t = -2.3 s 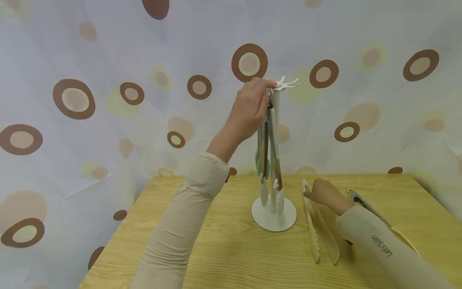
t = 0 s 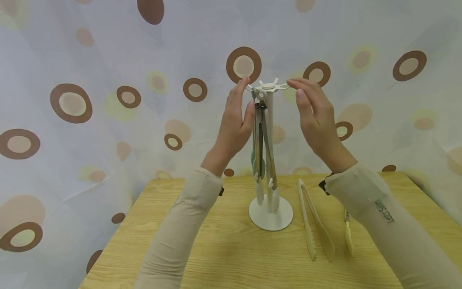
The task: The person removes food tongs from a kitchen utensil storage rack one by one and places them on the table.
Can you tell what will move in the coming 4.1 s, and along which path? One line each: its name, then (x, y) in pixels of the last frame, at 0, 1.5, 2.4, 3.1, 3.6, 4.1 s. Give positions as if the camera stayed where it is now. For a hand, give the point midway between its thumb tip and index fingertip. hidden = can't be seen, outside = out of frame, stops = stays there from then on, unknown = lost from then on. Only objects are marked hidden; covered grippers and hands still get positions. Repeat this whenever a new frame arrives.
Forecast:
left hand: (254, 92) (250, 112) (256, 126) (262, 140) (263, 145) (258, 145)
right hand: (296, 91) (278, 87) stops

